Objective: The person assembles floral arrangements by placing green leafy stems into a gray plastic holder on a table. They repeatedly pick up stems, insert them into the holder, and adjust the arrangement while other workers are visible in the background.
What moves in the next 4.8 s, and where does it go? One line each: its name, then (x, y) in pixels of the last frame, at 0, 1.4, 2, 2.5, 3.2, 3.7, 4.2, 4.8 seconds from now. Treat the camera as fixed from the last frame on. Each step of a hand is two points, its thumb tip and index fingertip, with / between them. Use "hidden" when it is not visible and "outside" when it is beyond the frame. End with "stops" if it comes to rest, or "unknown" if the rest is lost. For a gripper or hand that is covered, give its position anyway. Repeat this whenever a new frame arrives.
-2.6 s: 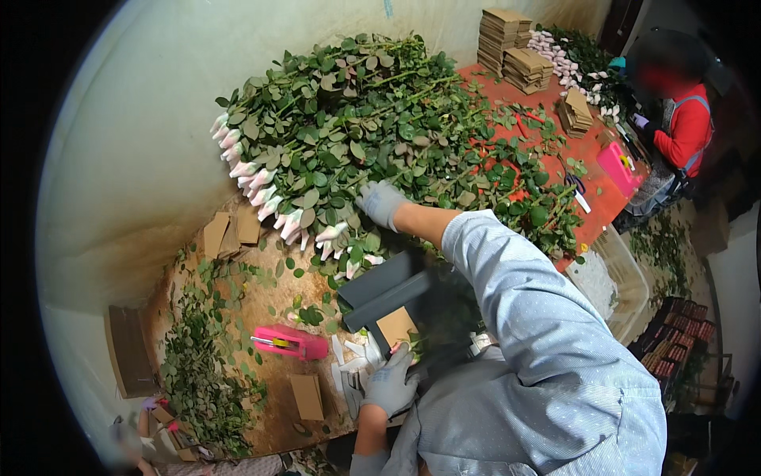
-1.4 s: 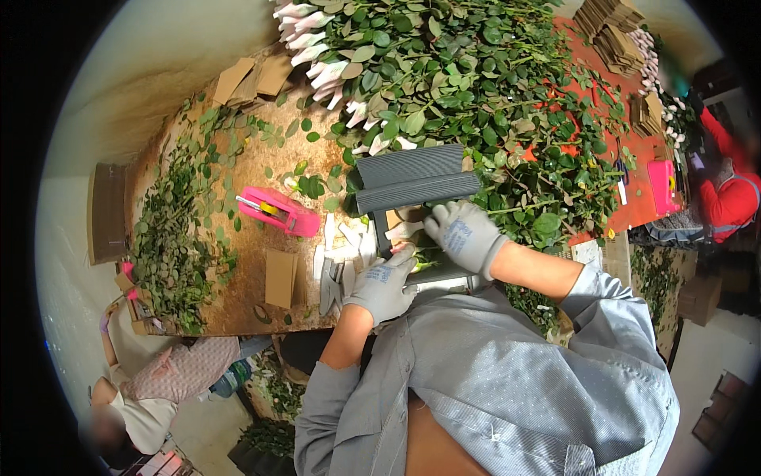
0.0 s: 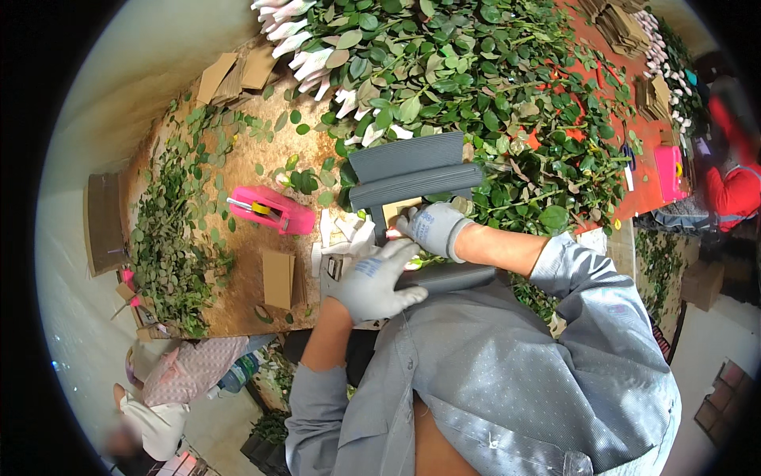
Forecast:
pink rose with leafy stem: hidden (390, 113) (438, 208) (431, 208) (430, 221) (426, 220) stops
white rosebud sleeve: hidden (303, 206) (393, 220) (395, 214) (391, 216) (325, 221) (329, 224) hidden
left hand: (415, 288)/(406, 242) (415, 288)/(408, 243) (418, 285)/(410, 243) (422, 288)/(413, 243) (386, 226)/(382, 220) (331, 244)/(330, 239) (405, 265)/(411, 246) (403, 259)/(406, 233)
right hand: (416, 234)/(408, 223) (411, 126)/(394, 102) (458, 213)/(456, 204) (422, 214)/(415, 198) (416, 213)/(408, 203) (413, 213)/(406, 204) (415, 220)/(411, 211) (413, 223)/(404, 212)

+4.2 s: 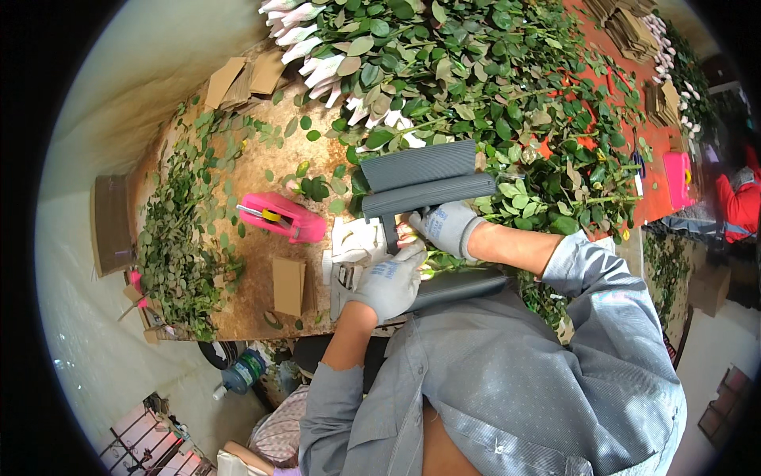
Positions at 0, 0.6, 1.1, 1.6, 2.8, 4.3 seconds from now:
pink rose with leafy stem: hidden hidden hidden (393, 53) (414, 207) (431, 220)
white rosebud sleeve: hidden hidden hidden (321, 74) (349, 247) hidden
left hand: (417, 275)/(422, 256) (414, 269)/(418, 242) (414, 275)/(414, 254) (409, 273)/(415, 243) (410, 271)/(412, 245) (415, 266)/(418, 240)
right hand: (426, 229)/(422, 220) (424, 232)/(415, 221) (417, 218)/(405, 200) (412, 60)/(408, 51) (435, 197)/(440, 188) (422, 221)/(420, 213)

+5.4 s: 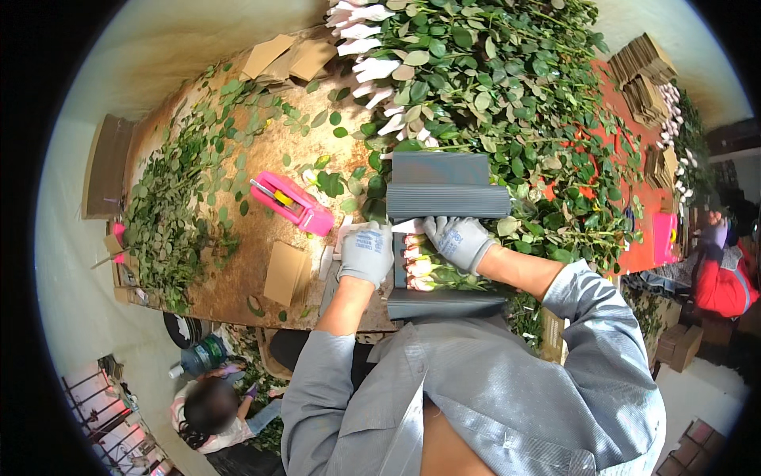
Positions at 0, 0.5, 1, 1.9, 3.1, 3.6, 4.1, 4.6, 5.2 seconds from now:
gray work glove: hidden hidden hidden (415, 289) (312, 282) (250, 296) (253, 320) stops
left hand: (381, 240)/(378, 234) (426, 276)/(431, 259) (426, 273)/(426, 256) (336, 258)/(345, 251) (173, 248)/(177, 240) (167, 319)/(173, 311) (174, 331)/(188, 321) (179, 329)/(190, 323) (175, 334)/(194, 324)
right hand: (439, 232)/(437, 219) (454, 230)/(434, 212) (456, 232)/(434, 212) (374, 281)/(358, 265) (352, 378)/(309, 340) outside unknown

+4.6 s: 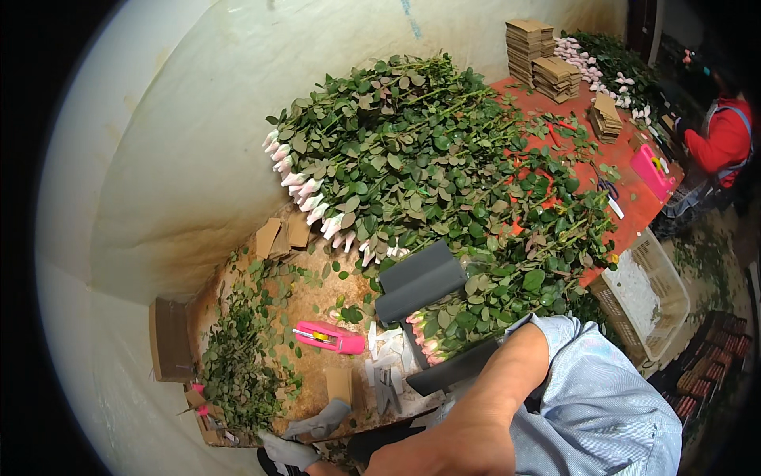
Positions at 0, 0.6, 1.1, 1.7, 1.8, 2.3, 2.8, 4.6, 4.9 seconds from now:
gray work glove: (319, 420) (320, 421) (321, 418) (322, 425) (324, 430) (319, 413) (329, 409) (349, 368) (361, 365)
left hand: (260, 432)/(271, 432) (257, 435)/(274, 431) (262, 433)/(280, 431) (266, 440)/(282, 441) (274, 441)/(281, 446) (245, 424)/(265, 421) (272, 403)/(281, 397) (407, 389)/(399, 400) (417, 374)/(409, 382)
right hand: outside (353, 371)/(344, 371) (365, 302)/(346, 298) (360, 377)/(308, 322) (348, 368)/(322, 325) (359, 390)/(324, 377) (371, 403)/(340, 398) (371, 365)/(339, 365) (375, 367)/(363, 358)

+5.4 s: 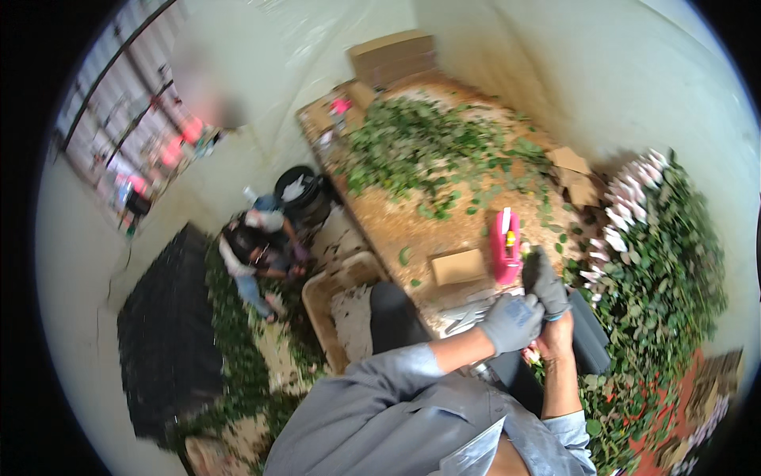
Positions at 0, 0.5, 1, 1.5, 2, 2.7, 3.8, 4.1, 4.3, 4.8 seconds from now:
gray corrugated wrapping sheet: (585, 339) (585, 339) (585, 339) (585, 339) (593, 335) (564, 368) (555, 358) stops
large bunch of white bud sleeves: (470, 309) (470, 309) (470, 309) (470, 309) (470, 309) (470, 309) (470, 309) (488, 321) (472, 317) (479, 314)
left hand: (540, 326)/(537, 317) (547, 345)/(541, 338) (539, 372)/(533, 367) (523, 329)/(521, 327) (545, 312)/(545, 309) (509, 348)/(530, 352) (517, 383)/(521, 372) (513, 328)/(535, 310) (499, 333)/(523, 315) (509, 318)/(515, 315)
right hand: (554, 289)/(547, 268) (529, 262)/(521, 247) (543, 265)/(518, 247) (625, 313)/(631, 320) (625, 341)/(619, 339) (585, 358)/(571, 360) (525, 366)/(526, 358) stops

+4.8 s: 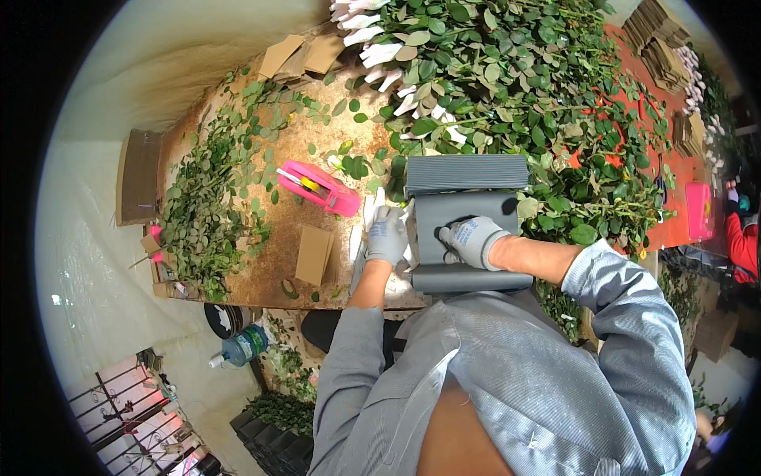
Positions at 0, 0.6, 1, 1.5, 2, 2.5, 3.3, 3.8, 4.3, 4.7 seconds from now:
large bunch of white bud sleeves: (392, 226) (287, 361) hidden hidden hidden hidden hidden hidden hidden hidden
small bunch of white bud sleeves: (372, 207) (372, 207) (372, 207) (372, 207) (378, 205) (293, 271) hidden hidden hidden hidden
brown cardboard piece: (314, 255) (314, 255) (314, 255) (314, 255) (314, 255) (314, 255) (314, 255) (314, 255) (312, 249) (367, 232)
left hand: (398, 224)/(399, 214) (295, 359)/(286, 356) (369, 286)/(358, 281) (368, 238)/(362, 238) (390, 215)/(364, 207) (302, 269)/(296, 270) (426, 289)/(422, 266) (398, 259)/(387, 240) (323, 268)/(288, 247) (363, 243)/(355, 238)

